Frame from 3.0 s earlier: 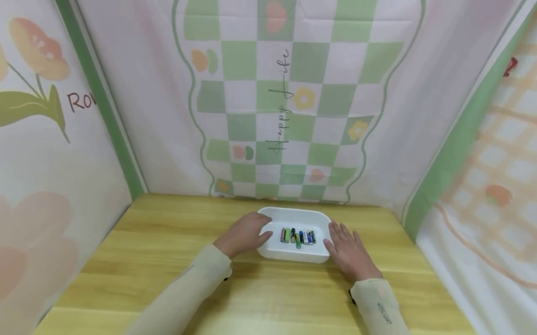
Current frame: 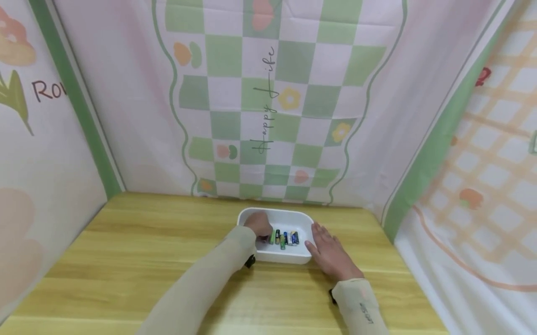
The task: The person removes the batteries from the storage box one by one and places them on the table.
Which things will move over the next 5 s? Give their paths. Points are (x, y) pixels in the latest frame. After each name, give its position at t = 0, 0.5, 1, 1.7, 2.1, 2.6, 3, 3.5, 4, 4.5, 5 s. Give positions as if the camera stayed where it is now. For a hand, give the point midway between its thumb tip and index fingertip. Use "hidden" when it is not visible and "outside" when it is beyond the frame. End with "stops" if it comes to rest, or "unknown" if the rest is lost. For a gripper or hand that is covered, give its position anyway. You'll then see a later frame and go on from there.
red-brown battery: (265, 239) (263, 236) (262, 235) (262, 231) (262, 228) (261, 225) (253, 222) (241, 218) (227, 216) (210, 220) (204, 226)
left hand: (277, 233) (276, 231) (275, 232) (274, 228) (277, 225) (278, 222) (270, 217) (258, 212) (244, 210) (227, 215) (220, 220)

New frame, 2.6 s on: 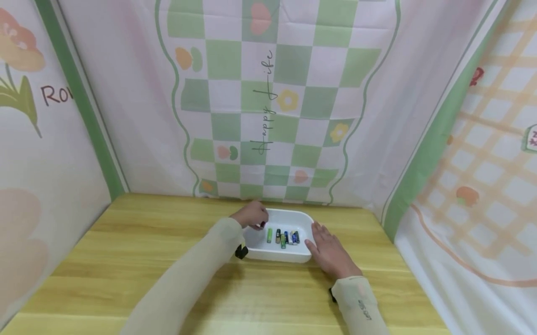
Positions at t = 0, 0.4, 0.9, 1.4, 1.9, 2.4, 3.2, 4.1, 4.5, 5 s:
red-brown battery: (262, 224) (254, 221) (242, 217) (228, 216) (212, 219) (206, 226) (206, 235) stops
left hand: (278, 221) (270, 216) (259, 211) (245, 209) (228, 215) (221, 219) (221, 230) stops

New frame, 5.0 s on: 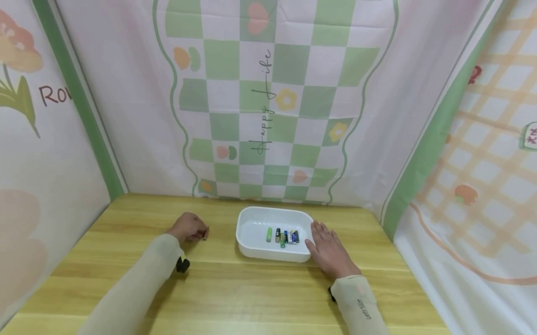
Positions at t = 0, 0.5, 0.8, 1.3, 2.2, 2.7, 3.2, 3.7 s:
left hand: (217, 228) (216, 223) (221, 216) (232, 209) (256, 210) (270, 214) (272, 216) (275, 219)

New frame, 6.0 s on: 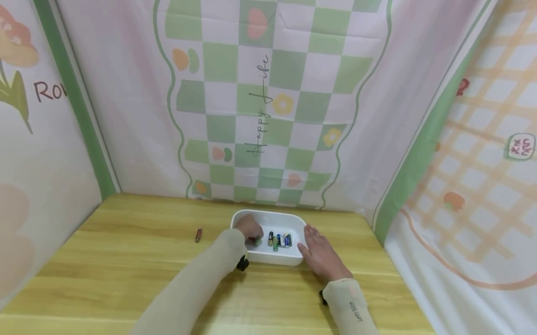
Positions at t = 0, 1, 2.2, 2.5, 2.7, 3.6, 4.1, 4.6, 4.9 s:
light green battery: (258, 241) (260, 239) (256, 230) (254, 228) (251, 226) (232, 221) (222, 222) (213, 223) (209, 223)
left hand: (268, 236) (272, 234) (272, 226) (269, 224) (265, 221) (247, 216) (236, 216) (227, 217) (223, 219)

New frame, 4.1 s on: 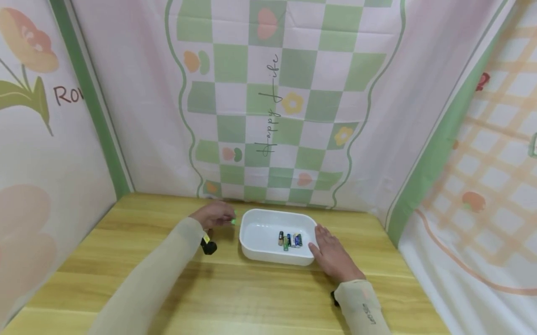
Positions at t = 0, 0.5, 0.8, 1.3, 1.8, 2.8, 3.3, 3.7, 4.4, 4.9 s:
light green battery: (232, 221) (223, 222) (220, 223) (209, 227) (201, 232) stops
left hand: (247, 216) (237, 217) (234, 218) (222, 219) (214, 224) (216, 229) (215, 230) (214, 230) (218, 220) (229, 212)

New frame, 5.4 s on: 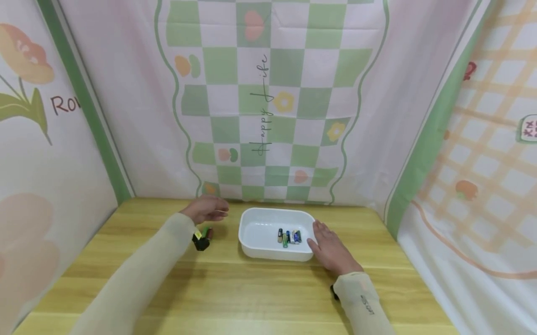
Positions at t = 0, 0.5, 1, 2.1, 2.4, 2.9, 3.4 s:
left hand: (239, 207) (249, 205) (260, 207) (278, 215) (282, 217) (285, 219) (289, 223)

